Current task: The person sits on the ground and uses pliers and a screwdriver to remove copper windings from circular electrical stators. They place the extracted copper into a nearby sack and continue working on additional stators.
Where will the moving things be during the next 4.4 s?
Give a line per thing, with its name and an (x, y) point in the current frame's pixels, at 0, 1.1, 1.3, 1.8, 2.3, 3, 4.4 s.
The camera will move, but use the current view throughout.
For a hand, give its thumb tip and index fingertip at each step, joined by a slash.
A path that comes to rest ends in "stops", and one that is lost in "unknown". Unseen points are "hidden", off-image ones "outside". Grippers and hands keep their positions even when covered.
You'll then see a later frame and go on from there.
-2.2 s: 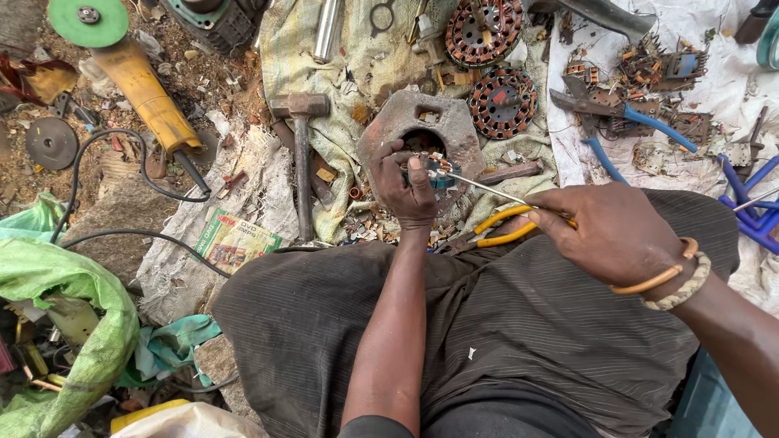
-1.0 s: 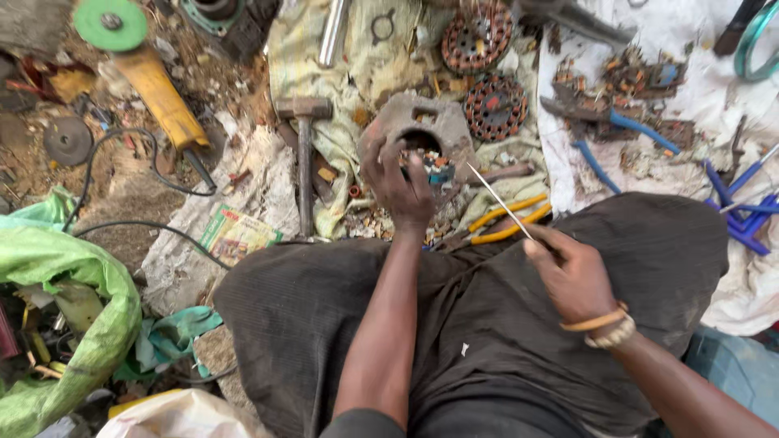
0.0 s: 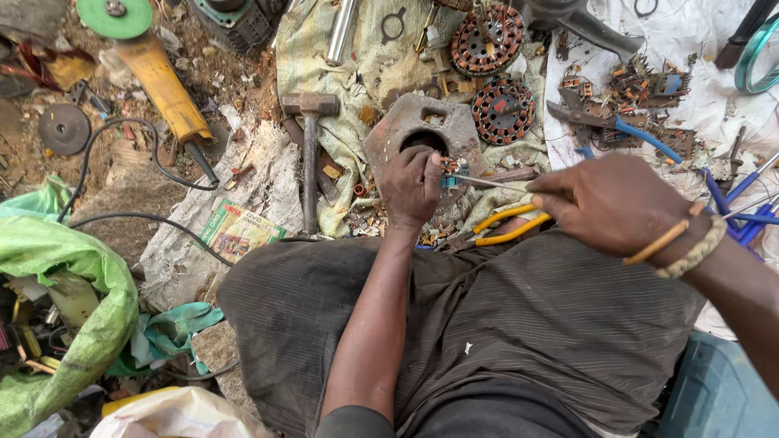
small blue stator with copper windings: (446, 173) (426, 189) (427, 181) (425, 161) (431, 160) (448, 170) (429, 169)
long screwdriver with orange handle: (521, 190) (499, 232) (490, 211) (497, 206) (503, 203) (520, 257) (488, 206)
left hand: (433, 157)/(435, 156) (411, 183)/(403, 163) (410, 179)/(409, 174) (420, 161)/(415, 163) (423, 157)/(418, 159) (469, 171)/(454, 168) (413, 165)/(417, 160)
right hand: (536, 201)/(535, 191) (510, 256)/(504, 233) (504, 229)/(502, 218) (501, 121)/(495, 120) (510, 216)/(500, 200) (525, 274)/(518, 248) (497, 224)/(489, 204)

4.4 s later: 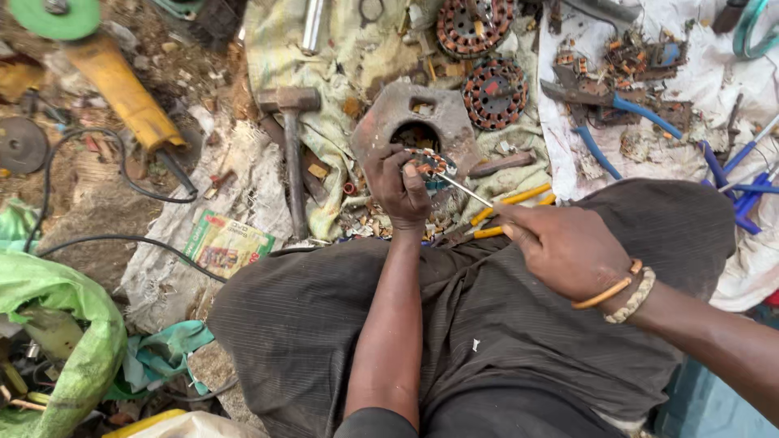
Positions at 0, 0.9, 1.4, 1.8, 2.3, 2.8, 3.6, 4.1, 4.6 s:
long screwdriver with orange handle: (495, 208) (486, 147) (509, 164) (496, 224) (528, 225) (514, 207) (483, 192) (472, 225) (483, 215)
left hand: (410, 167)/(412, 159) (413, 153)/(417, 149) (417, 158)/(419, 151) (419, 156)/(419, 149) (424, 154)/(424, 163) (412, 163)/(413, 165) (389, 166)/(398, 152) (384, 167)/(398, 154) (388, 170)/(399, 161)
right hand: (506, 228)/(495, 206) (532, 139)/(499, 146) (508, 177)/(511, 162) (493, 240)/(494, 217) (537, 253)/(525, 220) (538, 229)/(512, 208) (488, 203)/(481, 191) (473, 244)/(472, 216) (515, 251)/(504, 231)

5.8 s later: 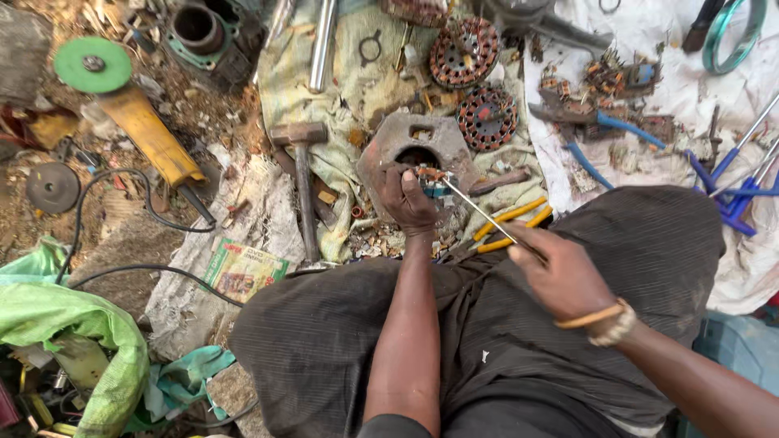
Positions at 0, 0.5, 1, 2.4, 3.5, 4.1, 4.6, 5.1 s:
small blue stator with copper windings: (430, 183) (454, 190) (445, 179) (423, 178) (435, 176) (443, 189) (434, 191) (428, 184)
long screwdriver with orange handle: (505, 232) (523, 196) (515, 220) (489, 205) (482, 235) (534, 239) (503, 211) (497, 176)
left hand: (404, 173)/(410, 170) (441, 164)/(438, 165) (430, 163)/(431, 169) (427, 166)/(405, 152) (432, 171)/(411, 157) (431, 170)/(430, 186) (411, 183)/(408, 167) (417, 186)/(404, 164)
right hand: (504, 247)/(499, 217) (530, 210)/(525, 201) (516, 224)/(511, 201) (501, 220)/(495, 201) (478, 257)/(471, 234) (543, 258)/(535, 230) (519, 226)/(507, 216) (514, 183)/(506, 178)

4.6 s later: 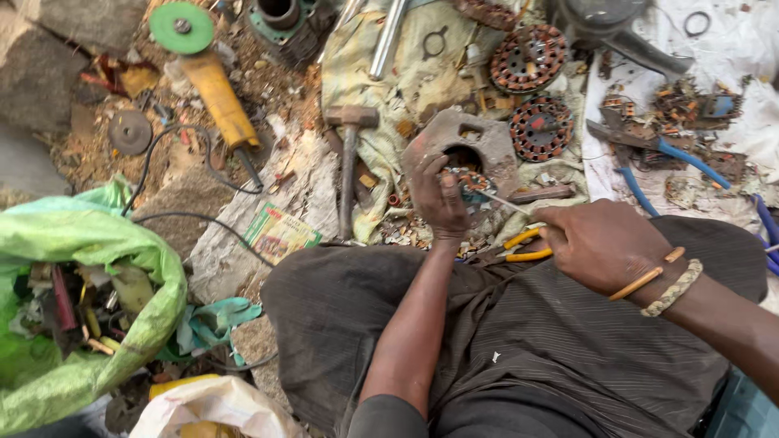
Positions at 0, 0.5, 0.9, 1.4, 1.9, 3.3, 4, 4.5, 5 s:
small blue stator with copper windings: (469, 187) (464, 180) (467, 181) (466, 188) (485, 192) (473, 191) (475, 187) (486, 188) (480, 192)
long screwdriver with orange handle: (533, 217) (535, 182) (544, 181) (503, 233) (553, 245) (543, 245) (528, 236) (551, 241) (558, 218)
left hand: (448, 176)/(448, 161) (452, 180)/(444, 157) (452, 176)/(445, 156) (449, 177)/(443, 157) (475, 169)/(471, 170) (456, 167)/(455, 168) (465, 169)/(464, 179) (480, 172)/(473, 180) (471, 171)/(467, 185)
right hand: (546, 234)/(537, 223) (550, 191)/(544, 186) (551, 192)/(548, 179) (500, 255)/(503, 230) (560, 264)/(556, 241) (551, 271)/(549, 242) (525, 257)/(525, 232) (554, 263)/(556, 237) (569, 234)/(558, 215)

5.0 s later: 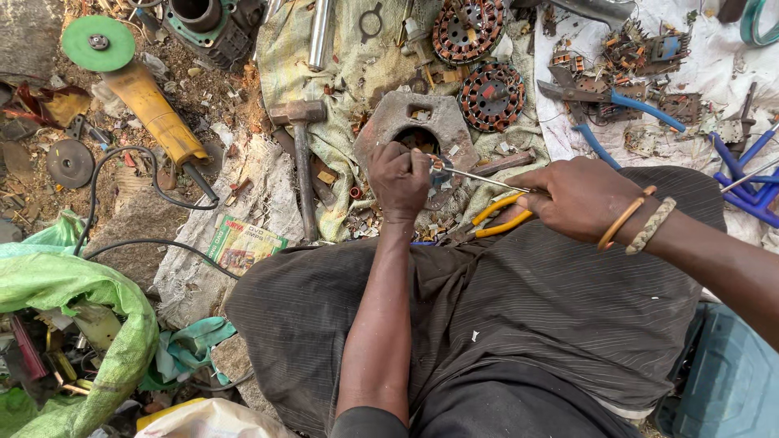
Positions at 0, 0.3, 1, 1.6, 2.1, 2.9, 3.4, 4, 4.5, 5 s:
small blue stator with copper windings: (433, 170) (431, 168) (423, 166) (415, 160) (424, 164) (432, 168) (431, 160) (427, 172) (420, 162) (420, 163)
long screwdriver with orange handle: (511, 186) (505, 193) (494, 205) (497, 156) (475, 224) (509, 209) (478, 216) (492, 199) (494, 143) (472, 209)
left hand: (421, 150)/(420, 165) (417, 149)/(415, 160) (416, 146)/(411, 138) (418, 153)/(413, 152) (419, 151)/(414, 149) (422, 144)/(417, 136) (424, 134)/(422, 140) (388, 156)/(393, 148) (412, 160)/(401, 155) (411, 161)/(406, 160)
right hand: (523, 201)/(512, 183) (512, 212)/(506, 193) (499, 215)/(492, 197) (503, 167)/(492, 149) (473, 246)/(471, 221) (518, 223)/(515, 205) (483, 237)/(479, 218) (508, 215)/(496, 200) (497, 148)/(486, 140) (473, 228)/(470, 210)

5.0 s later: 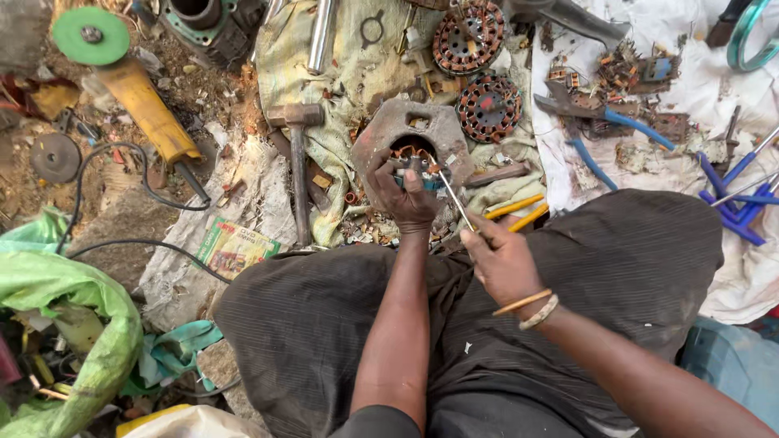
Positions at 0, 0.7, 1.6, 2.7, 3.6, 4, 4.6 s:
long screwdriver with orange handle: (467, 220) (502, 188) (504, 206) (481, 204) (579, 162) stops
left hand: (407, 170)/(402, 168) (407, 166)/(401, 158) (404, 165)/(401, 156) (405, 158)/(404, 158) (453, 165)/(434, 159) (334, 99)/(330, 87) (403, 75)/(400, 58)
right hand: (468, 239)/(465, 221) (520, 202)/(504, 186) (528, 211)/(506, 193) (485, 213)/(479, 191) (526, 162)/(524, 147) (508, 138)/(500, 120) (494, 153)/(499, 143)

